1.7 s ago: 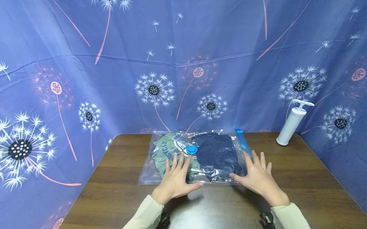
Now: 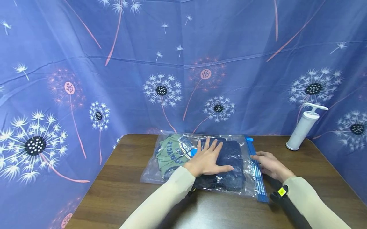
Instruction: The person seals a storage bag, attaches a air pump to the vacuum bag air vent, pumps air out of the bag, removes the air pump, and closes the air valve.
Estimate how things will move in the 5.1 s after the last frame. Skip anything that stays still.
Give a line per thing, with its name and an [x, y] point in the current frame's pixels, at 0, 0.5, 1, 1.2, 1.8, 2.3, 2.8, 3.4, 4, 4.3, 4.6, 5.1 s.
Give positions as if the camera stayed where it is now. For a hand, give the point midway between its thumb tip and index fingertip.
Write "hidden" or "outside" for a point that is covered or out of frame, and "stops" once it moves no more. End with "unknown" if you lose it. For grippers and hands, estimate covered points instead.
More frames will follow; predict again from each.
clear vacuum storage bag with clothes: [202, 164] [198, 172] [195, 175] [195, 175] [194, 174] [191, 179] [187, 184] stops
blue zipper slider clip: [249, 139] [249, 139] [249, 139] [249, 139] [249, 139] [249, 139] [249, 139] [235, 144] [234, 141] [235, 145] [238, 148] [238, 153]
right hand: [259, 155] [252, 173] [251, 180] [251, 182] [251, 182] [250, 179] [246, 176] [242, 149] [238, 147] [239, 149] [240, 153] [240, 156]

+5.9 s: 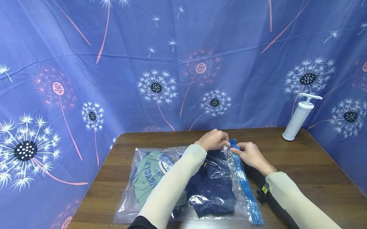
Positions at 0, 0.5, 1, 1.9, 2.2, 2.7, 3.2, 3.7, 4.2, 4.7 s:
blue zipper slider clip: [235, 147] [238, 153] [239, 157] [240, 158] [241, 158] [242, 162] [242, 164] [244, 167] [242, 167] [239, 166]
left hand: [234, 145] [231, 144] [228, 138] [230, 143] [228, 141] [228, 139] [228, 140] [228, 140] [227, 138] [224, 137]
right hand: [240, 152] [242, 155] [243, 159] [240, 162] [243, 164] [241, 167] [243, 168] [242, 173] [239, 169] [237, 173]

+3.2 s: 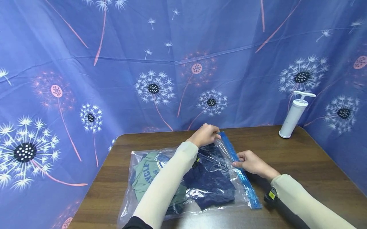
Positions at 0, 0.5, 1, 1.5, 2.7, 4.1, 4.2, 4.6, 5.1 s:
clear vacuum storage bag with clothes: [182, 178] [181, 179] [181, 178] [179, 178] [177, 178] [176, 178] [176, 178] [174, 179] [171, 179]
blue zipper slider clip: [238, 162] [240, 164] [238, 164] [235, 164] [241, 173] [243, 180] [243, 180] [245, 183] [247, 185]
left hand: [225, 138] [225, 138] [224, 137] [221, 136] [217, 134] [214, 133] [214, 132] [212, 131] [209, 130]
right hand: [240, 166] [239, 171] [237, 167] [234, 171] [238, 180] [241, 187] [241, 187] [242, 190] [243, 193]

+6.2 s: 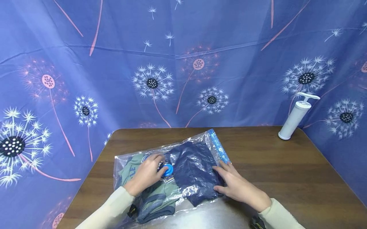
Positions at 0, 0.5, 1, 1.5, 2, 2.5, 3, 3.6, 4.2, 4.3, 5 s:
clear vacuum storage bag with clothes: [171, 177] [171, 177] [174, 174] [191, 168] [201, 157] [201, 152] stops
left hand: [169, 165] [149, 187] [149, 190] [166, 180] [178, 166] [179, 159] [180, 157] [181, 155] [184, 155] [188, 155] [191, 157]
right hand: [217, 178] [207, 185] [207, 185] [223, 183] [232, 173] [232, 166] stops

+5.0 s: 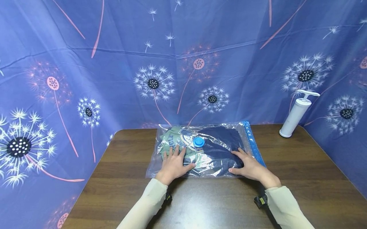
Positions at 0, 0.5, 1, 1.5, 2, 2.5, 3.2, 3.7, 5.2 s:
right hand: [234, 162] [234, 163] [226, 157] [210, 149] [201, 145] [197, 145] [199, 146] stops

